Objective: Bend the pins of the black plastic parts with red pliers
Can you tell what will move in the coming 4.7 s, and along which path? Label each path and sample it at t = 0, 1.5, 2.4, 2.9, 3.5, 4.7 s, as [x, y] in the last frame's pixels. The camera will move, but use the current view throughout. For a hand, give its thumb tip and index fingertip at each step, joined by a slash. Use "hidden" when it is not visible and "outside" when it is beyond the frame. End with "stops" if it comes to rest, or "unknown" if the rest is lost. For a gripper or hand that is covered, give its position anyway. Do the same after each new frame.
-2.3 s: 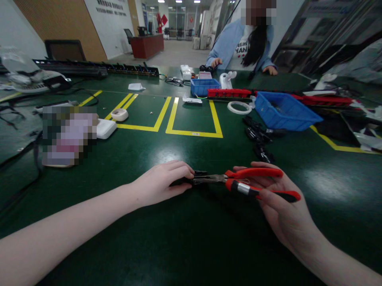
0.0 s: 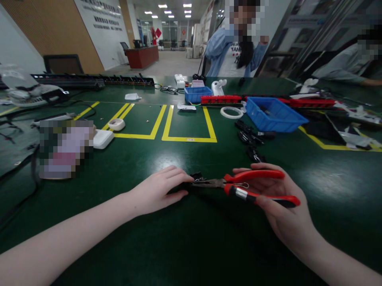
right hand: [250, 190]/[253, 165] [248, 188]/[250, 166] [247, 193]/[250, 169] [247, 187]/[250, 167] [248, 180]/[249, 166] [247, 175]/[243, 167]

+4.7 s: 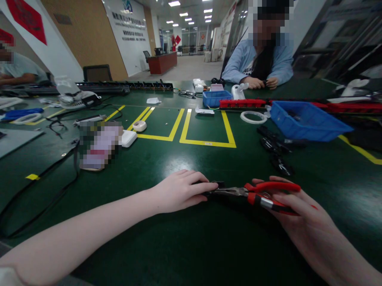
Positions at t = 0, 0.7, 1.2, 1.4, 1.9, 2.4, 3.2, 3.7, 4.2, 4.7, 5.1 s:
red needle-nose pliers: [263, 195] [261, 193] [262, 193] [263, 194] [266, 196] [267, 195] [264, 195] [263, 197] [267, 197] [267, 196] [271, 191]
right hand: [272, 186]/[266, 177] [273, 183]/[268, 176] [272, 181]/[267, 177] [273, 181]/[269, 177] [275, 184]/[272, 176] [277, 183]/[272, 175] [278, 178]/[267, 177] [278, 181]/[268, 176] [283, 181]/[274, 175] [282, 180]/[271, 175] [288, 177]/[277, 172]

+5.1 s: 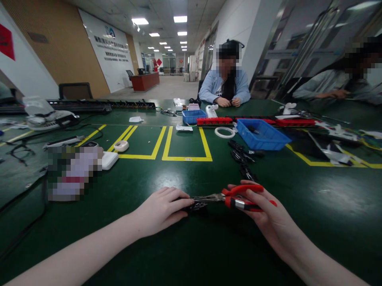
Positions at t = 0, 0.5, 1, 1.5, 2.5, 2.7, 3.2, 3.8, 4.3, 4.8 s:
red needle-nose pliers: [237, 198] [239, 189] [238, 195] [239, 197] [238, 196] [239, 190] [235, 188] [229, 195] [227, 193] [231, 194]
black plastic part: [193, 206] [195, 207] [194, 208] [191, 210] [189, 208] [186, 212] [193, 220] [193, 220] [193, 220] [192, 216]
left hand: [184, 212]/[195, 203] [183, 212]/[198, 204] [182, 214]/[196, 207] [183, 215]/[194, 208] [182, 214]/[193, 203] [183, 217]/[193, 195] outside outside outside [282, 283]/[264, 266]
right hand: [245, 184]/[240, 180] [248, 175]/[242, 172] [249, 181]/[241, 176] [250, 187]/[244, 178] [247, 187]/[244, 178] [249, 182]/[247, 175] [245, 178]/[245, 175] [235, 185]/[235, 180] [236, 180]/[234, 177] unknown

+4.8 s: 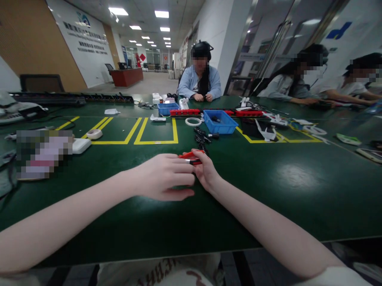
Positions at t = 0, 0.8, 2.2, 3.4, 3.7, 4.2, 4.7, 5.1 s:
left hand: [192, 190]/[187, 187] [151, 177]/[154, 174] stops

